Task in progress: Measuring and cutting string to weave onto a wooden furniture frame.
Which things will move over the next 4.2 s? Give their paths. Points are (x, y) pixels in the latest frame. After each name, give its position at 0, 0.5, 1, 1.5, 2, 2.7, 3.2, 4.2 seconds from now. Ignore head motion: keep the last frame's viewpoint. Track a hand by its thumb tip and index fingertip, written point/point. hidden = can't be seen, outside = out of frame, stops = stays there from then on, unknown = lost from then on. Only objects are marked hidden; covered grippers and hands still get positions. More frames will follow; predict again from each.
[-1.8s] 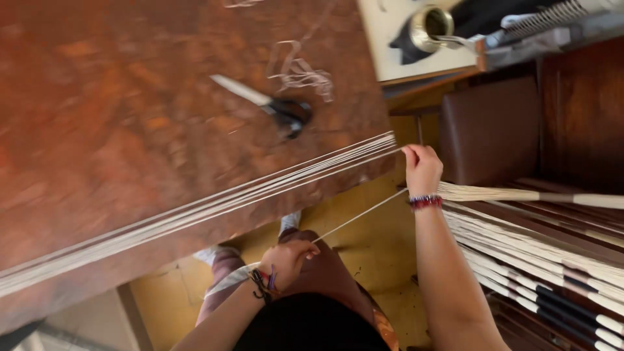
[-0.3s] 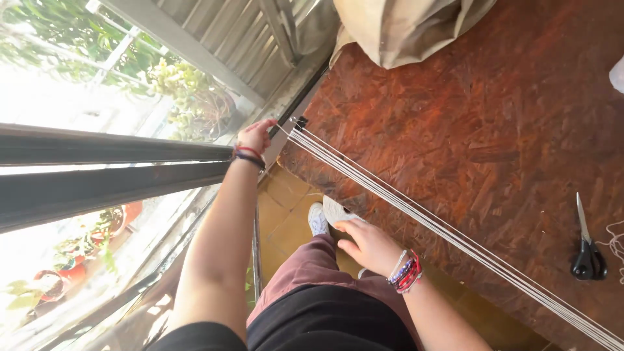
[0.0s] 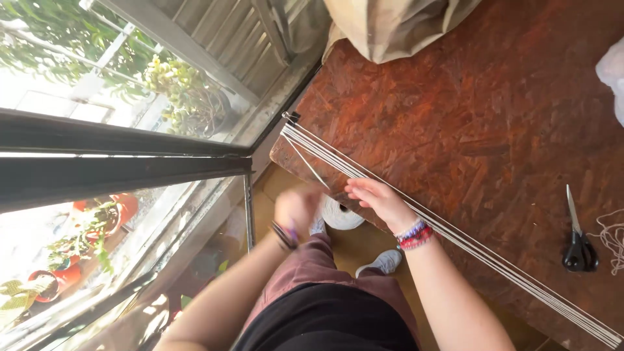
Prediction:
bundle of white string: (444, 228) (433, 219) (441, 239) (393, 214) (435, 222) (440, 230) (453, 230) (405, 215)
left hand: (321, 196)/(322, 191) (473, 293)/(469, 289) (488, 339)/(487, 325) (428, 285)/(424, 291) (272, 161)/(276, 162) (369, 214)/(364, 224) (507, 336)/(496, 333) (439, 282)/(433, 284)
right hand: (354, 191)/(347, 183) (555, 295)/(556, 294) (584, 323)/(582, 325) (406, 290)/(402, 290) (353, 275)/(351, 265) (381, 203)/(372, 193) (569, 316)/(571, 316) (394, 284)/(396, 279)

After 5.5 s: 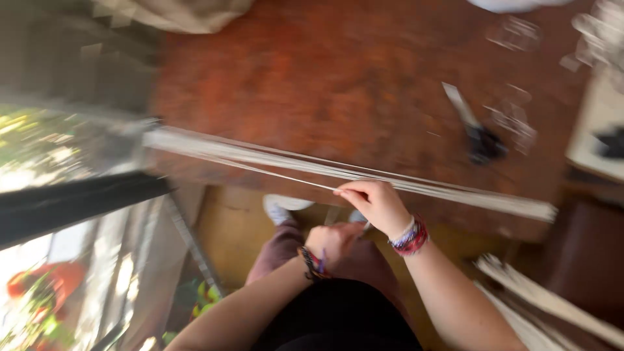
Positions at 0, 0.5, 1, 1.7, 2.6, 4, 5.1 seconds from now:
bundle of white string: (346, 174) (366, 180) (338, 179) (350, 170) (333, 169) (355, 173) (340, 171)
left hand: (358, 227)/(358, 227) (446, 250)/(445, 248) (413, 229)/(401, 226) (147, 155)/(149, 155) (396, 241)/(390, 242) (220, 198)/(224, 201) (155, 147)/(156, 146)
right hand: (340, 193)/(335, 191) (543, 215)/(545, 218) (383, 235)/(386, 235) (264, 225)/(260, 214) (467, 203)/(471, 203) (300, 237)/(296, 229) (271, 218)/(271, 208)

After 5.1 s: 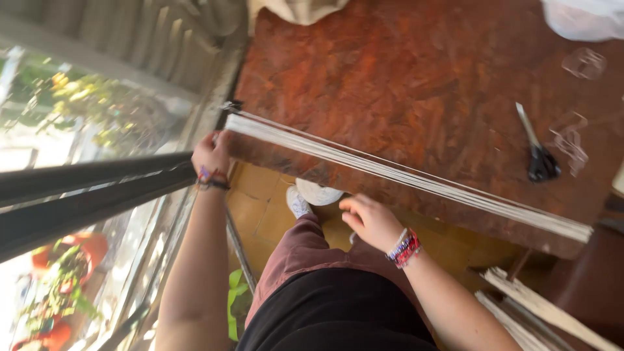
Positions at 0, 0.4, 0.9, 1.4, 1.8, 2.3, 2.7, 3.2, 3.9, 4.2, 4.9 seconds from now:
black-handled scissors: (536, 150) (536, 150) (527, 149) (368, 154) (314, 166) (249, 212) (253, 217) (271, 151) (261, 164) (245, 125) (219, 121)
bundle of white string: (405, 176) (380, 172) (402, 172) (332, 149) (316, 148) (376, 163) (384, 170) (399, 174) (296, 142) (267, 134) (256, 131)
left hand: (227, 133)/(225, 132) (250, 143)/(255, 148) (397, 164)/(402, 170) (398, 180)/(397, 184) (337, 205)/(335, 194) (228, 130)/(229, 127) (240, 133)/(228, 124) (220, 126)/(224, 126) (213, 125)/(226, 128) (215, 123)/(225, 122) (211, 126)/(215, 120)
right hand: (345, 216)/(344, 207) (481, 172)/(498, 154) (517, 173)/(539, 149) (369, 171)/(360, 157) (318, 184)/(308, 182) (273, 230)/(261, 218) (284, 231)/(264, 221) (293, 175)/(284, 153) (316, 177)/(289, 156) (286, 135)/(282, 124) (264, 124)/(267, 126)

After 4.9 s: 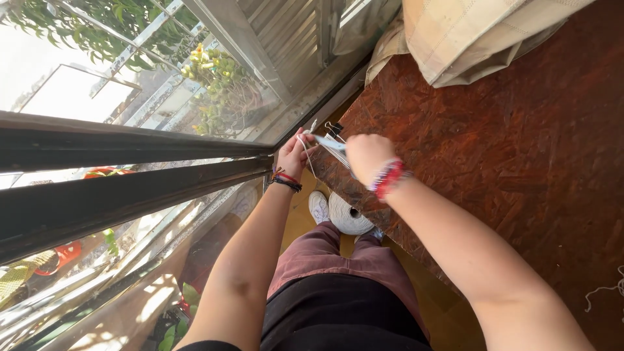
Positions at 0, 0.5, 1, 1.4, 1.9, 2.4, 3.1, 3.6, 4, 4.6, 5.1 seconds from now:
black-handled scissors: (340, 148) (347, 170) (330, 161) (345, 177) (412, 154) (417, 168) stops
bundle of white string: (338, 154) (347, 157) (339, 148) (349, 160) (390, 196) (410, 207) (408, 197) (401, 196) (397, 193) (392, 194) (385, 205)
black binder clip: (335, 129) (335, 129) (335, 129) (335, 129) (335, 129) (335, 129) (338, 122) (351, 120) (362, 119) stops
left hand: (303, 135)/(305, 129) (308, 138)/(312, 133) (310, 141)/(311, 128) (301, 139)/(310, 138) (315, 148)/(293, 132) (329, 135)/(304, 118) (349, 137)/(310, 112) (348, 139)/(309, 114) (324, 139)/(294, 122) (300, 134)/(325, 133) (293, 144)/(318, 145)
right hand: (358, 156)/(358, 159) (341, 181)/(354, 188) (323, 170)/(335, 176) (343, 196)/(346, 189) (422, 183)/(420, 149) (353, 132)/(348, 116) (330, 115)/(329, 113) (346, 133)/(339, 121) (335, 141)/(327, 140) (333, 143)/(324, 143) (322, 157)/(317, 155)

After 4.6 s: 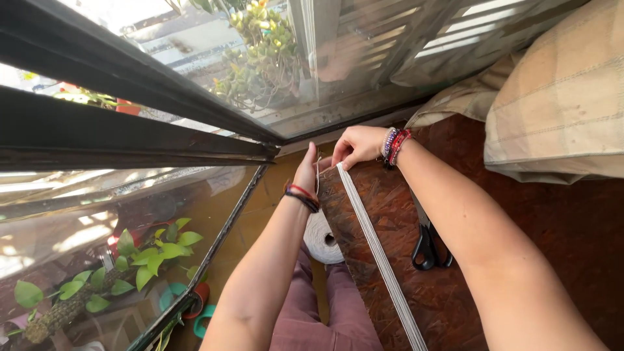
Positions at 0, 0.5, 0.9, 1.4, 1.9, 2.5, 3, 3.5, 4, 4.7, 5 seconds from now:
black-handled scissors: (425, 234) (425, 234) (425, 234) (425, 234) (425, 234) (425, 234) (425, 234) (417, 227) outside outside outside
bundle of white string: (378, 253) (366, 262) (364, 266) (354, 271) (362, 298) outside outside outside outside outside outside
left hand: (315, 144)/(340, 155) (303, 151)/(327, 164) (299, 156)/(321, 165) (284, 162)/(306, 168) (331, 226)/(333, 215) (390, 295)/(409, 266) (447, 311)/(456, 322) (438, 311)/(437, 306) (436, 289)/(436, 279) (477, 350)/(472, 337) outside
right hand: (344, 171)/(335, 166) (326, 180)/(321, 175) (318, 181)/(315, 177) (302, 187)/(299, 183) (318, 206)/(316, 199) (439, 288)/(440, 279) (475, 286)/(478, 266) (424, 258)/(440, 237) outside outside outside

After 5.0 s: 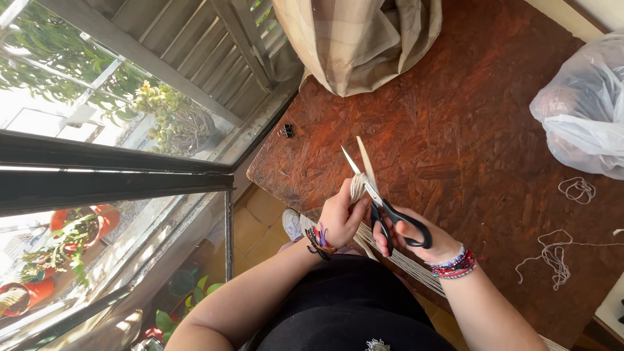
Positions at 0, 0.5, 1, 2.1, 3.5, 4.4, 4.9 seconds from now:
black-handled scissors: (378, 201) (386, 208) (394, 224) (391, 171) (407, 184) stops
bundle of white string: (371, 239) (373, 239) (370, 237) (384, 241) (514, 325) outside outside
left hand: (365, 198)/(367, 190) (364, 198)/(360, 193) (359, 194)/(357, 177) (359, 203)/(357, 194) outside outside outside
right hand: (395, 224)/(380, 232) (386, 228)/(393, 233) (417, 238)/(382, 250) (393, 196)/(400, 173) outside/(544, 350) outside outside

